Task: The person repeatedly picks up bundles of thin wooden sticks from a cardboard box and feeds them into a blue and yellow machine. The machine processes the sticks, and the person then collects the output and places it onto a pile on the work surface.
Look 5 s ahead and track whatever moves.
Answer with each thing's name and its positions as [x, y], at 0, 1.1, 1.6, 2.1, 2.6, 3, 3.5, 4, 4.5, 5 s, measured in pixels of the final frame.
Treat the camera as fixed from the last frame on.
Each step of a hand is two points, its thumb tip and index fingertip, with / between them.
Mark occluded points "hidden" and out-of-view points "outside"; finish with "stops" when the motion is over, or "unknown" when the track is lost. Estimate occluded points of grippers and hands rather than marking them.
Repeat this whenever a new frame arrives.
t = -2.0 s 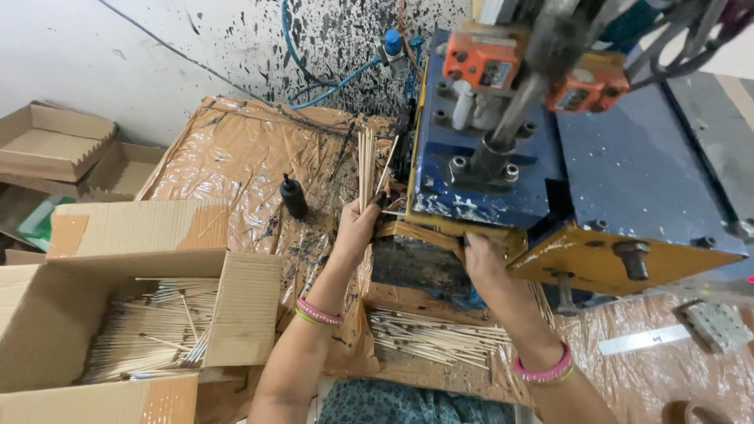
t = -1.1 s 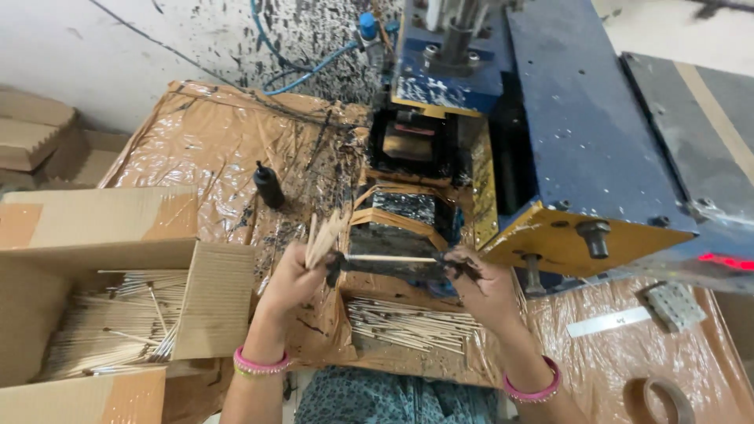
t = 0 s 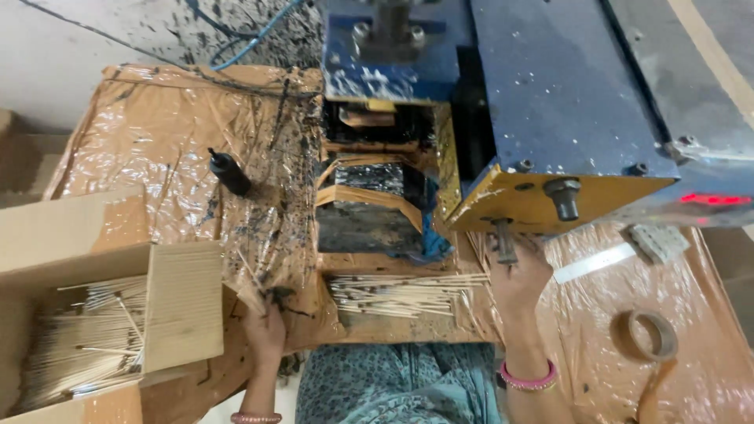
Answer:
small bundle of wooden sticks: [247, 290] [288, 141] [240, 236] [333, 232] [296, 134] [256, 185] [385, 268] [292, 134] [269, 170] [388, 271]
thin wooden stick: hidden hidden hidden [391, 243] [350, 170] [396, 188] hidden hidden hidden hidden
thin wooden stick: hidden hidden hidden hidden hidden hidden hidden [367, 171] [386, 189] hidden
left hand: [275, 299]/[271, 286] [319, 168]/[324, 176] [276, 250]/[284, 254] [330, 257]/[333, 262] [320, 169]/[326, 174] [283, 213]/[291, 213] [356, 279]/[348, 280] [316, 166]/[318, 181] [285, 202]/[292, 204] [351, 279]/[343, 280]
right hand: [494, 248]/[492, 235] [433, 201]/[424, 185] [512, 242]/[513, 235] [439, 242]/[436, 230] [434, 201]/[427, 185] [466, 212]/[462, 204] [443, 259]/[441, 243] [425, 189]/[412, 172] [456, 214]/[449, 201] [444, 257]/[443, 240]

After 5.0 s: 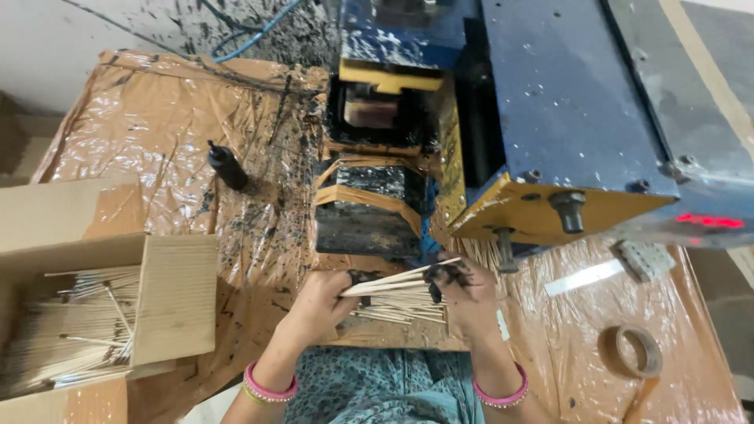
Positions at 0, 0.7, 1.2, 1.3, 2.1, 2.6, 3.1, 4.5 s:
small bundle of wooden sticks: [386, 283] [300, 125] [240, 213] [237, 226] [302, 128] [284, 174] [383, 277] [281, 249]
thin wooden stick: hidden hidden hidden hidden [372, 176] [392, 197] hidden hidden
left hand: [348, 288]/[341, 288] [322, 161]/[324, 171] [268, 239]/[274, 241] [265, 250]/[266, 248] [321, 162]/[326, 170] [298, 202]/[309, 209] [355, 289]/[355, 291] [310, 269]/[313, 269]
right hand: [443, 273]/[444, 255] [432, 208]/[426, 189] [507, 267]/[509, 255] [513, 275]/[522, 257] [425, 202]/[413, 183] [456, 228]/[451, 215] [440, 283]/[439, 264] [477, 275]/[485, 253]

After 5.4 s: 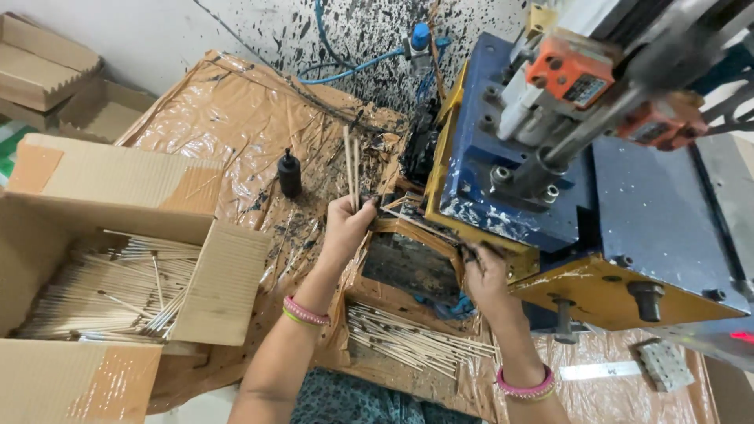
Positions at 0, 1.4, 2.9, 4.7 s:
small bundle of wooden sticks: [352, 171] [315, 228] [398, 291] [271, 190]
thin wooden stick: hidden hidden [432, 305] [355, 222]
left hand: [375, 203]/[376, 214] [354, 247]/[357, 259] [376, 318]/[380, 312] [295, 223]/[304, 226]
right hand: [472, 259]/[473, 248] [484, 294]/[482, 277] [461, 308]/[463, 300] [431, 247]/[430, 231]

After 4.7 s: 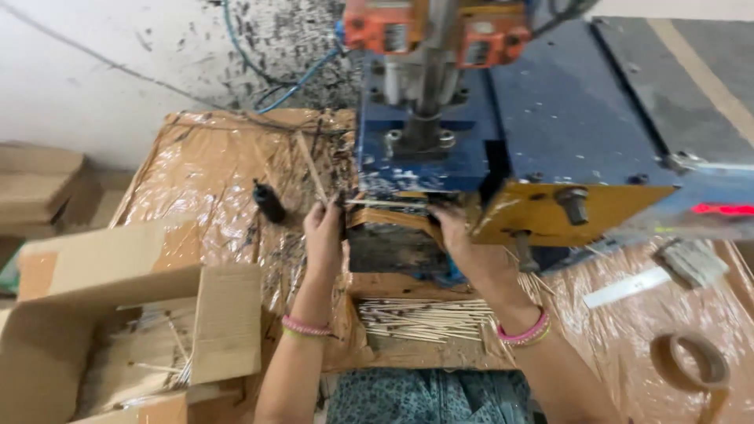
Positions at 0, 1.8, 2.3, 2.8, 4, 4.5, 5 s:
large bundle of wooden sticks: hidden hidden hidden [148, 196] [360, 253] [394, 292] [349, 207]
left hand: [332, 202]/[339, 205] [352, 159]/[337, 159] [178, 253]/[184, 237] [172, 207]/[169, 208] [367, 273]/[360, 249] [390, 315]/[392, 300] [379, 248]/[379, 250]
right hand: [460, 232]/[460, 217] [513, 261]/[505, 237] unknown

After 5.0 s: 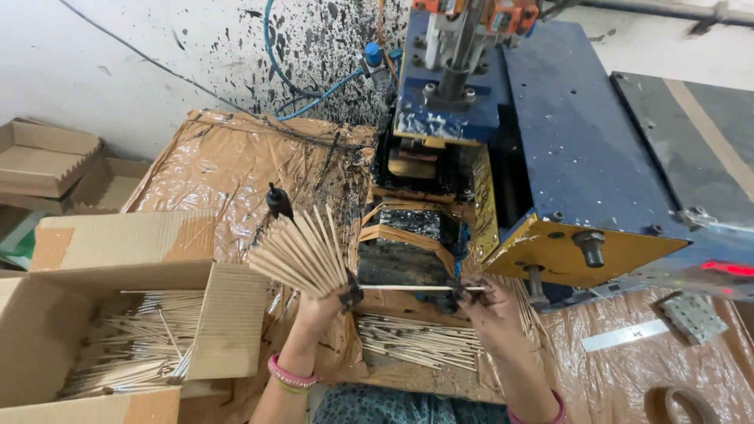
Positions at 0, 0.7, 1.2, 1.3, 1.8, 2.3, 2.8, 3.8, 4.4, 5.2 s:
large bundle of wooden sticks: [304, 257] [327, 173] [316, 188] [297, 224] [380, 295] [331, 172] [308, 199] [302, 177] [310, 186] [304, 195]
thin wooden stick: [412, 287] [405, 218] [399, 221] [424, 248] hidden hidden hidden hidden hidden hidden
thin wooden stick: hidden hidden hidden hidden [427, 311] [403, 220] [406, 226] hidden hidden hidden
thin wooden stick: hidden hidden hidden hidden hidden hidden hidden [383, 216] [399, 217] hidden
left hand: [345, 289]/[345, 293] [351, 214]/[351, 203] [345, 229]/[342, 211] [330, 256]/[323, 228] [365, 322]/[376, 299] [350, 215]/[352, 205] [336, 237]/[337, 220] [334, 220]/[332, 203] [346, 219]/[348, 211] [332, 241]/[335, 220]
right hand: [461, 298]/[460, 283] [461, 252]/[448, 227] [462, 246]/[459, 237] [483, 268]/[480, 259] [458, 310]/[456, 293] [457, 243]/[447, 227] [467, 251]/[471, 249] [433, 239]/[422, 224] [475, 254]/[476, 247] [444, 254]/[440, 240]

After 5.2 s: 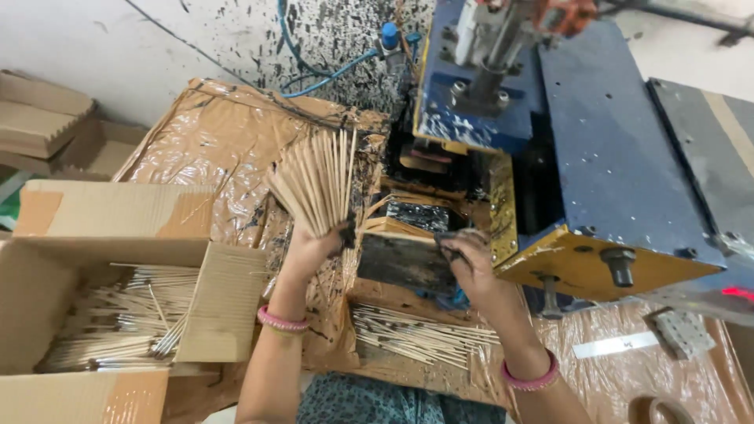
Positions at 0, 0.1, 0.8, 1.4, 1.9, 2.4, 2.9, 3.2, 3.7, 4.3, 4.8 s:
large bundle of wooden sticks: [316, 186] [322, 165] [302, 217] [356, 234] [342, 164] [303, 206] [399, 269] [329, 164] [300, 188] [334, 167] [337, 163]
thin wooden stick: [398, 236] [397, 212] [468, 231] hidden hidden hidden hidden hidden hidden hidden hidden
thin wooden stick: hidden hidden hidden [427, 276] [397, 210] [460, 235] hidden hidden hidden hidden hidden
thin wooden stick: hidden hidden hidden hidden hidden hidden [446, 296] [408, 219] [410, 217] [411, 214] [417, 213]
left hand: [341, 235]/[346, 214] [344, 215]/[349, 202] [329, 256]/[333, 234] [361, 280]/[377, 253] [362, 205]/[364, 196] [331, 249]/[334, 228] [381, 311]/[397, 284] [352, 215]/[356, 195] [341, 223]/[336, 205] [359, 211]/[359, 208] [361, 210]/[363, 205]
right hand: [455, 258]/[452, 243] [451, 239]/[441, 227] [522, 289]/[525, 282] [480, 288]/[478, 282] [470, 252]/[466, 238] [515, 285]/[514, 271] [485, 299]/[482, 283] [462, 241]/[451, 227] [459, 265]/[451, 250] [468, 249]/[458, 221] [468, 250]/[466, 227]

